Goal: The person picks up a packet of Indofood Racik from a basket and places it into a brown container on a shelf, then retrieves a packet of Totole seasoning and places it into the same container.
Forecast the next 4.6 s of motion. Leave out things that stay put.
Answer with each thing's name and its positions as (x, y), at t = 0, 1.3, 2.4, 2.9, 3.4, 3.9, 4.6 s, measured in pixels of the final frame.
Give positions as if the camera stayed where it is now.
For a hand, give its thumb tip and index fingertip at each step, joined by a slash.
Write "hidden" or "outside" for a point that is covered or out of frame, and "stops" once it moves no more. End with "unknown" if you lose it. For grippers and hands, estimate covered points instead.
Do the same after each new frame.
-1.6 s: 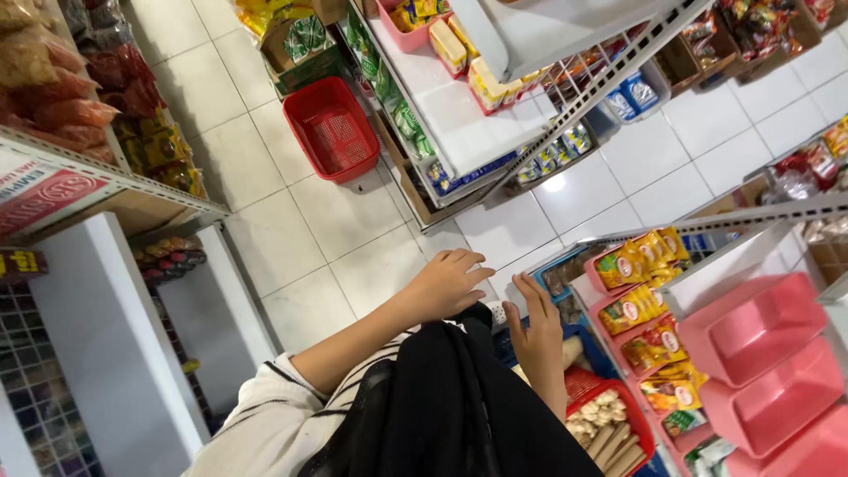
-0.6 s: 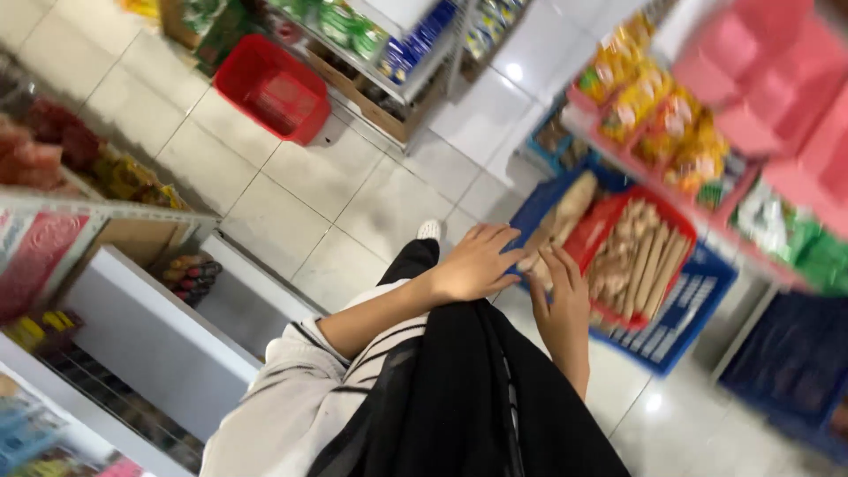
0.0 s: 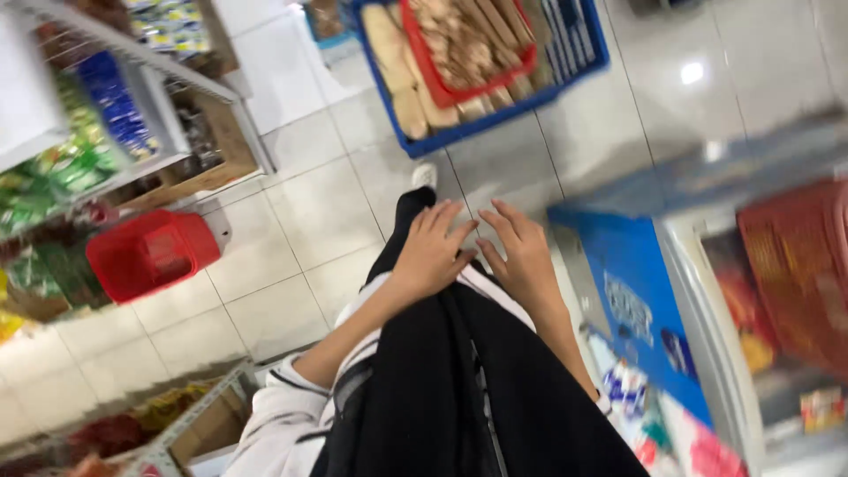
yellow Indofood Racik seasoning packet: hidden (802, 304) outside (764, 237) (584, 295) (450, 391) (325, 395)
left hand: (473, 253)/(474, 220) (778, 312)/(789, 304) outside (772, 276)/(768, 254) (590, 334)/(596, 304) (461, 425)/(457, 389) (321, 435)/(318, 398)
right hand: (479, 242)/(483, 211) (836, 354)/outside outside (841, 284)/outside (644, 320)/(657, 277) (485, 424)/(454, 404) (315, 439)/(270, 441)

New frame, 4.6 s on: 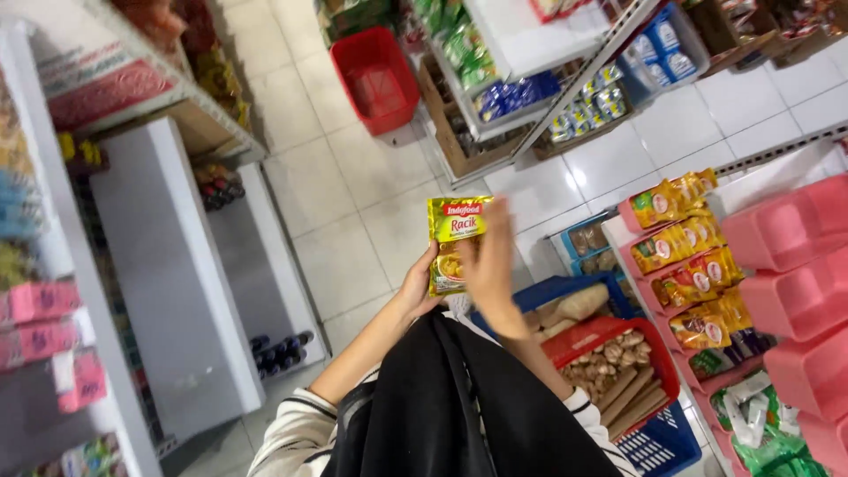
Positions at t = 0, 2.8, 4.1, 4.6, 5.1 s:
yellow Indofood Racik seasoning packet: (458, 242) hidden outside hidden hidden
left hand: (433, 239)/(465, 237) outside (700, 11)/outside (566, 82)/(586, 92) (463, 213)/(474, 232)

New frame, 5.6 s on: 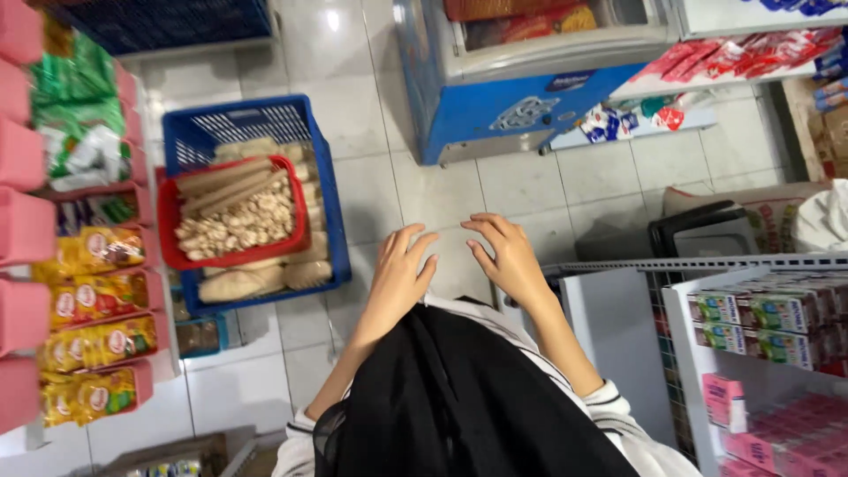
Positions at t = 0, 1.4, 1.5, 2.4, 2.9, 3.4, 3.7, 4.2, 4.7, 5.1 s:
yellow Indofood Racik seasoning packet: hidden (503, 49) (503, 49) outside (511, 31) (409, 229) (419, 318) (402, 372) (420, 399) (392, 446)
left hand: (435, 258)/(435, 236) (501, 101)/(503, 89) (505, 96)/(508, 87) (513, 22)/(511, 8) (508, 74)/(499, 57) (427, 227)/(401, 221) (430, 334)/(408, 304) (421, 390)/(389, 365) (437, 402)/(409, 395) (409, 430)/(403, 439)
right hand: (469, 246)/(464, 226) (545, 89)/(541, 71) (539, 81)/(536, 64) (533, 7)/outside (531, 37)/(530, 9) (449, 210)/(427, 188) (443, 292)/(408, 278) (383, 402)/(342, 435) (399, 407)/(390, 426) (388, 411)/(383, 423)

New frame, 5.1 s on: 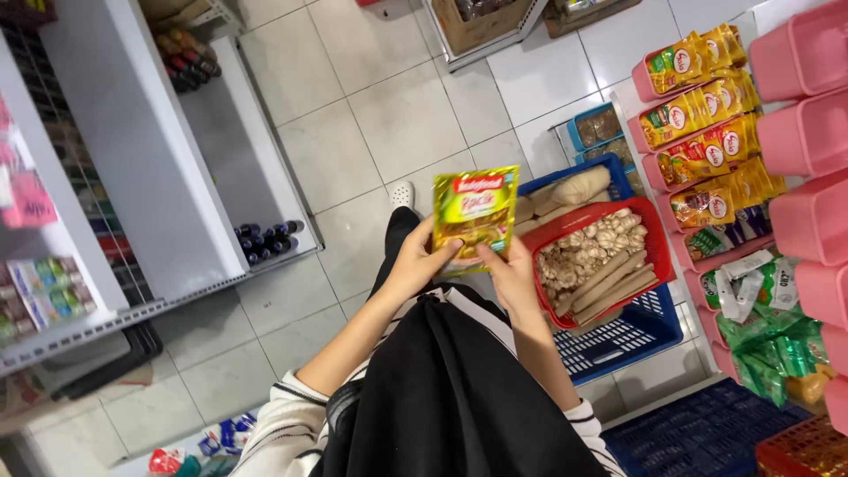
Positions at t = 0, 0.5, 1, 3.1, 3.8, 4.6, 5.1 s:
yellow Indofood Racik seasoning packet: (474, 216) (498, 40) outside outside outside hidden hidden
left hand: (460, 245)/(460, 223) (458, 82)/(463, 66) outside outside outside outside/(486, 1) (320, 87)/(356, 110)
right hand: (482, 247)/(483, 228) (491, 86)/(506, 64) (527, 9)/outside outside (765, 2)/outside (469, 26)/(491, 48) (301, 140)/(311, 157)

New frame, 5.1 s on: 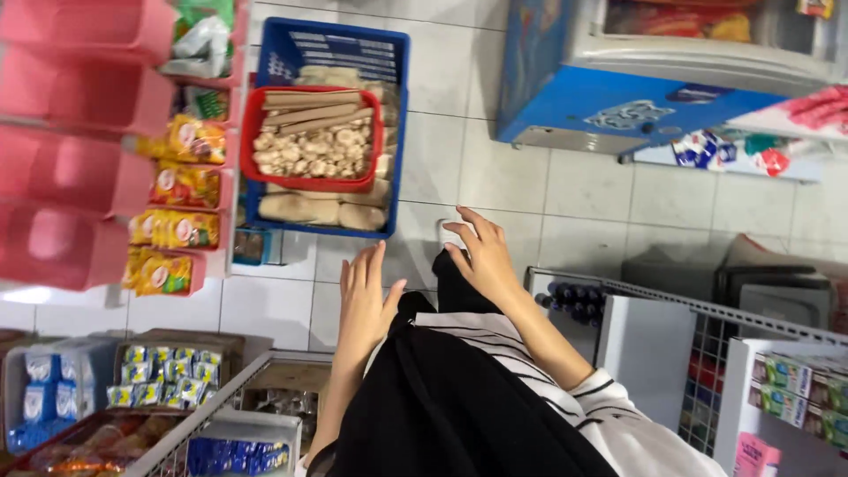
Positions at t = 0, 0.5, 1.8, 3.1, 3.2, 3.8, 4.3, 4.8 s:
yellow Indofood Racik seasoning packet: hidden hidden outside outside outside (630, 279) (633, 333) (571, 307)
left hand: (403, 282)/(380, 244) (544, 233)/(534, 208) (675, 28)/(665, 23) (662, 0)/outside (662, 24)/(678, 19) (639, 307)/(621, 267) (650, 323)/(621, 316) (573, 290)/(561, 293)
right hand: (448, 247)/(447, 226) (603, 214)/(604, 194) (706, 1)/outside outside outside (713, 284)/(684, 301) (672, 318)/(649, 350) (578, 291)/(549, 307)

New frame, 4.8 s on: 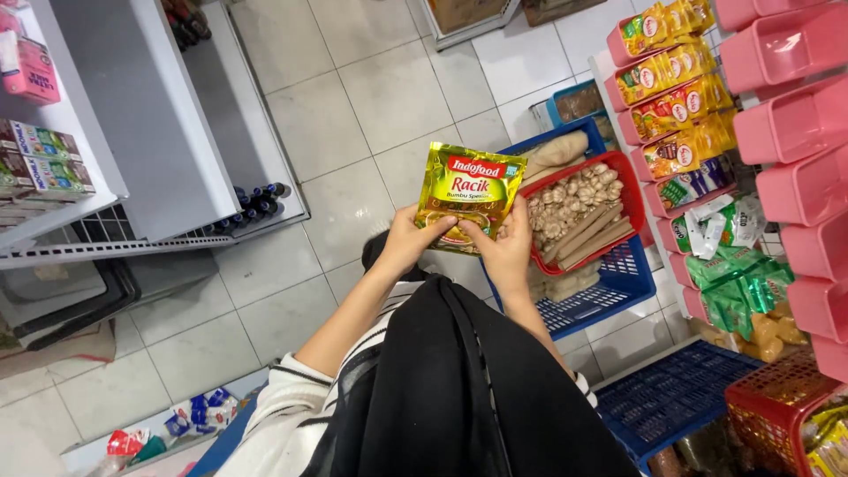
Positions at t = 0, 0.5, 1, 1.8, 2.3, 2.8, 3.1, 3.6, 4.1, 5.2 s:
yellow Indofood Racik seasoning packet: (468, 196) (474, 152) (510, 118) (748, 8) outside outside outside outside hidden hidden
left hand: (451, 219)/(453, 209) (430, 165)/(448, 161) (465, 115)/(488, 127) (684, 6)/(693, 25) outside outside outside outside (689, 8)/(696, 31) (334, 189)/(329, 205)
right hand: (463, 221)/(494, 186) (482, 170)/(499, 142) (435, 115)/(482, 76) outside outside outside outside outside (507, 125)/(508, 149) (288, 181)/(284, 206)

